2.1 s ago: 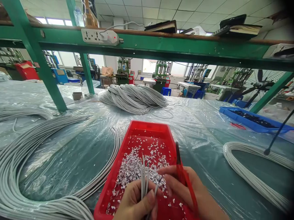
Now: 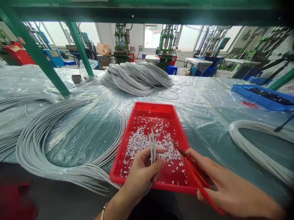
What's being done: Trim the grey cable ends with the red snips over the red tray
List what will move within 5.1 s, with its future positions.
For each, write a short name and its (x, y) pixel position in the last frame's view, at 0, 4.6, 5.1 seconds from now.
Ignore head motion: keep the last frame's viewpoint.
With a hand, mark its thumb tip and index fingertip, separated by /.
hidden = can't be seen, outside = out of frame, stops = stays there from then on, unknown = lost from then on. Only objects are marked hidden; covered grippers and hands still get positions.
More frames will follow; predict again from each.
bunch of grey cables: (153, 153) (168, 189) (164, 190)
left hand: (168, 159)/(165, 153) (180, 191)/(180, 188) (172, 191)/(173, 196)

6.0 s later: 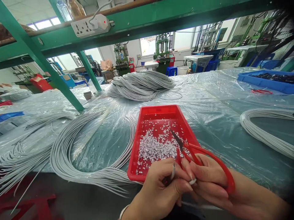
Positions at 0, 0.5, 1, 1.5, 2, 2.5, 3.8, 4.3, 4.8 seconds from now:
red-handled snips: (195, 156) (186, 144) (181, 136) (194, 142) (202, 150) (208, 158) (213, 163) (212, 163) (207, 163)
bunch of grey cables: (177, 175) (168, 160) (164, 153) (168, 154) (165, 159) (169, 161) (168, 159) (168, 159) (171, 162)
left hand: (192, 182)/(191, 187) (184, 168)/(173, 169) (179, 155)/(169, 159) (176, 157)/(172, 160) (170, 159)/(175, 165) (175, 161)/(177, 171) (174, 154)/(174, 163) (176, 155)/(177, 166) (175, 160)/(180, 173)
right hand: (186, 161)/(206, 192) (178, 152)/(199, 173) (171, 148)/(181, 157) (177, 152)/(173, 151) (176, 156)/(174, 152) (175, 159)/(177, 163) (180, 154)/(180, 155) (185, 156)/(181, 159) (181, 157)/(185, 164)

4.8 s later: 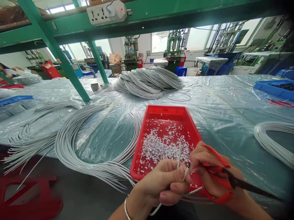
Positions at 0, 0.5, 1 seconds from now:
red-handled snips: (223, 176) (221, 164) (220, 163)
bunch of grey cables: (181, 167) (178, 167) (177, 160)
left hand: (186, 167)/(189, 181) (185, 168)/(186, 180) (188, 161)/(180, 164)
right hand: (192, 164)/(197, 173) (188, 168)/(183, 172) (189, 160)/(184, 158)

